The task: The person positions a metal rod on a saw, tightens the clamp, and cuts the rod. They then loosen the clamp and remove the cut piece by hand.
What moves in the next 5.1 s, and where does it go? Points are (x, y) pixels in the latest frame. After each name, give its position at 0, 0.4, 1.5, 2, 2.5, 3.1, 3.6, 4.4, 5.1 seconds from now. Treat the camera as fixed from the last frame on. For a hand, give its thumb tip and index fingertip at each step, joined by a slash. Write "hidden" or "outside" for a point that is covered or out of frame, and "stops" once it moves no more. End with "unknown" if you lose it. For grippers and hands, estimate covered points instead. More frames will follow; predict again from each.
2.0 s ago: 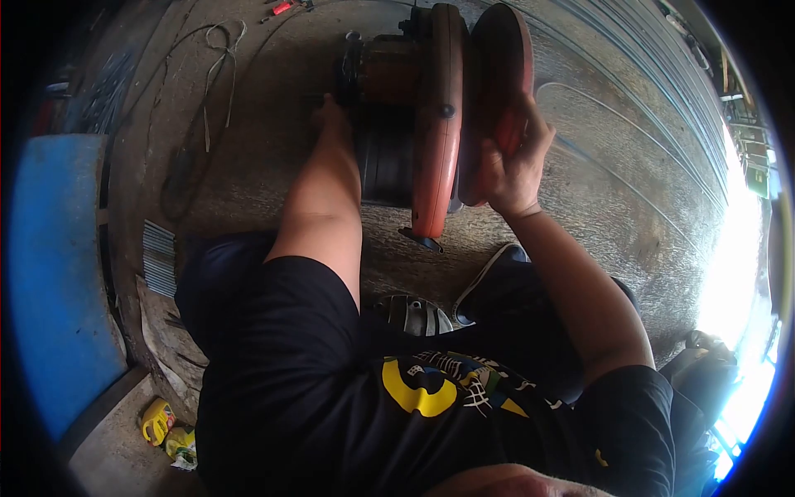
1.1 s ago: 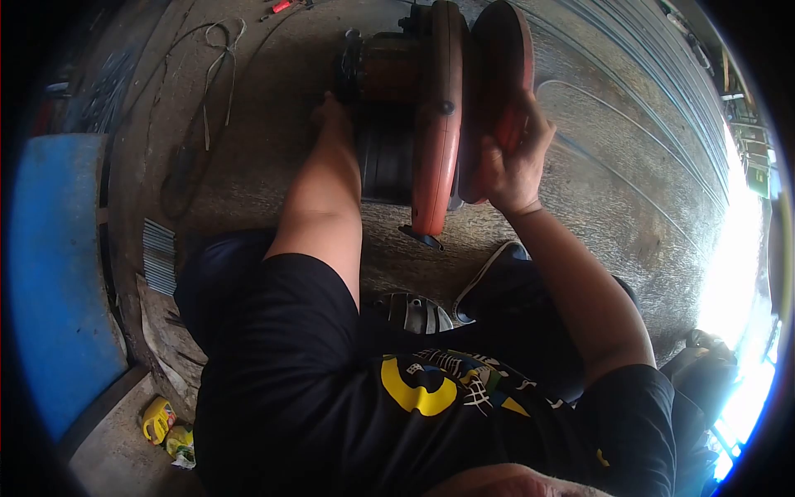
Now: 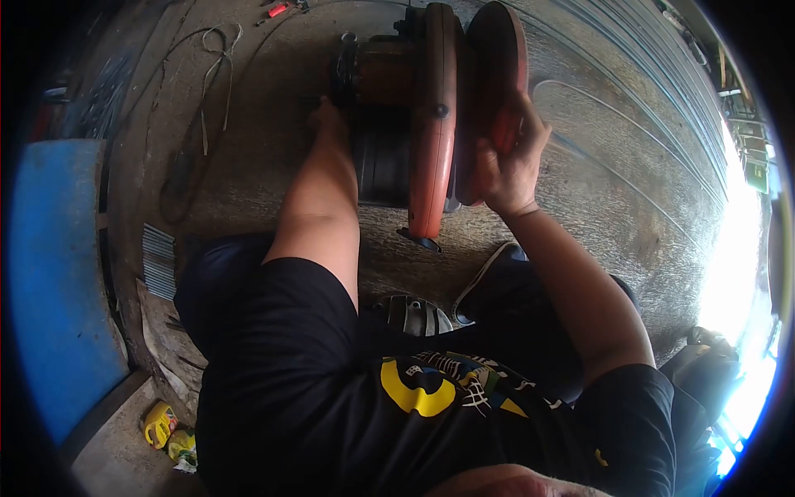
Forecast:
red chop saw: (436, 102) (437, 102) (448, 88) (436, 97) stops
metal clamp screw handle: (419, 240) (419, 240) (419, 240) hidden hidden hidden hidden (412, 221) (413, 234)
short metal rod: hidden hidden (248, 140) (168, 152) (274, 119) (268, 130) hidden hidden hidden
left hand: (327, 96)/(336, 104) (325, 96)/(335, 105) (181, 132)/(190, 128) (135, 99)/(142, 105) (278, 126)/(275, 117) (273, 145)/(250, 130) (297, 97)/(294, 99) (401, 204)/(407, 202) (387, 201)/(396, 210)
right hand: (486, 143)/(526, 97) (487, 141)/(523, 95) (240, 211)/(236, 180) (192, 194)/(200, 177) (271, 190)/(280, 185) (279, 187)/(286, 178) (284, 222)/(286, 202) (426, 225)/(426, 220) (425, 242)/(415, 217)

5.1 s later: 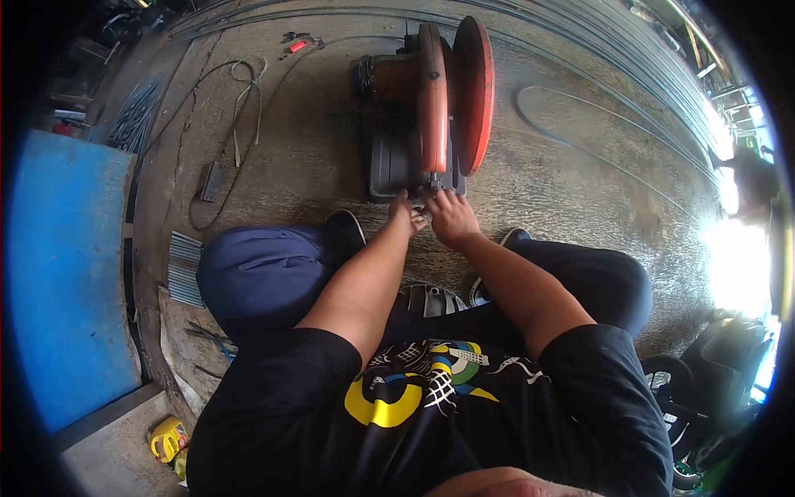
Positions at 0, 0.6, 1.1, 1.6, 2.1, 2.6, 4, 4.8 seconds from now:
red chop saw: (435, 94) (435, 94) (435, 94) (435, 94) (435, 94) (435, 94) (437, 93) (446, 46)
left hand: (402, 193)/(410, 202) (409, 185)/(417, 191) (415, 188)/(419, 198) (434, 200)/(412, 205) (427, 205)/(409, 207) (438, 205)/(415, 203) (427, 75)/(426, 99) outside/(455, 2)
right hand: (437, 213)/(426, 191) (434, 218)/(445, 197) (445, 206)/(454, 212) (434, 207)/(443, 210) (424, 212)/(432, 219) (423, 212)/(433, 214) (468, 139)/(475, 126) (473, 5)/(486, 7)

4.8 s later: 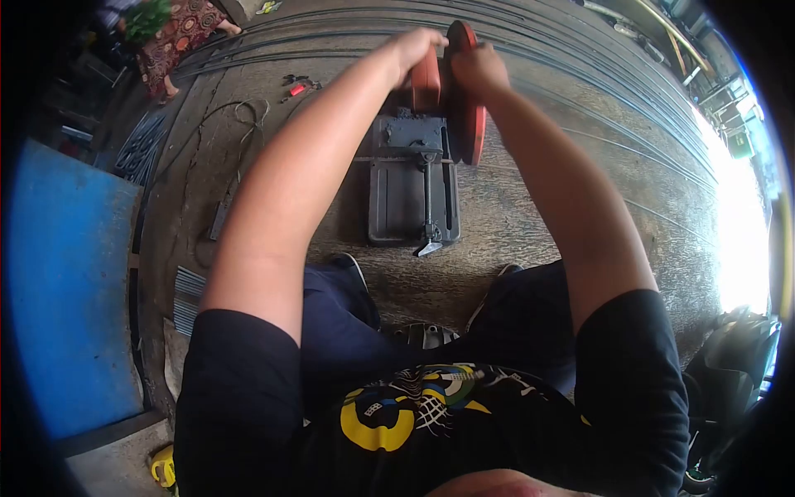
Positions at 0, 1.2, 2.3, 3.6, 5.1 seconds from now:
red chop saw: (435, 93) (426, 133) stops
left hand: (448, 44)/(439, 53) (437, 170)/(432, 181) (437, 172)/(426, 176) (432, 174)/(425, 175) (436, 180)/(425, 181)
right hand: (456, 52)/(469, 53) (458, 157)/(477, 143) (457, 160)/(474, 147) (456, 162)/(473, 153) (456, 167)/(472, 154)

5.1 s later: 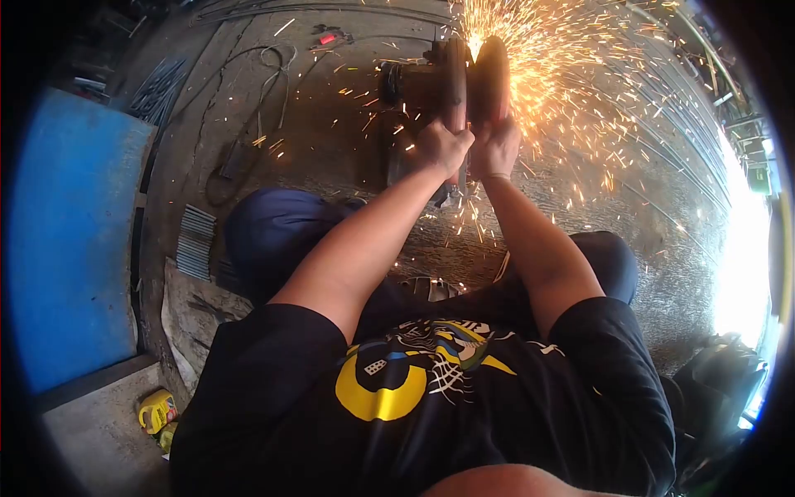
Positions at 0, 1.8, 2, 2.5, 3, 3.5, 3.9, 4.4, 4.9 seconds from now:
red chop saw: (456, 92) (482, 63) hidden hidden hidden (468, 45) stops
left hand: (467, 133)/(455, 133) (489, 6)/(483, 20) unknown
right hand: (486, 125)/(503, 116) (502, 10)/outside unknown

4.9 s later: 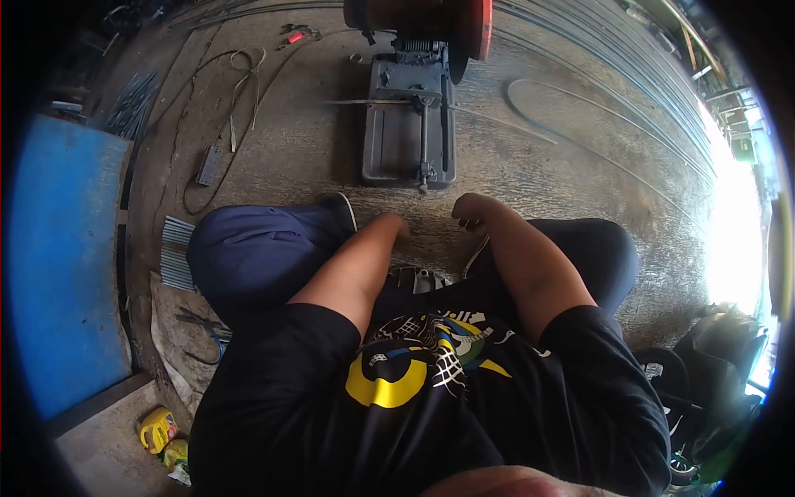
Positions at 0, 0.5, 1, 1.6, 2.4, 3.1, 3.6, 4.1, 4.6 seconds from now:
left hand: (405, 245)/(402, 241) (421, 211)/(410, 177) (429, 228)/(434, 213) (427, 244)/(424, 233) (411, 264)/(404, 261) (420, 269)/(402, 272) (431, 233)/(427, 197) (411, 248)/(406, 250) (355, 126)/(358, 132)
right hand: (453, 215)/(456, 219) (455, 216)/(458, 219) (460, 226)/(461, 220) (457, 224)/(454, 217) (450, 214)/(454, 216) (452, 220)/(453, 222) (449, 218)/(451, 221) (432, 240)/(438, 246) (379, 139)/(373, 144)

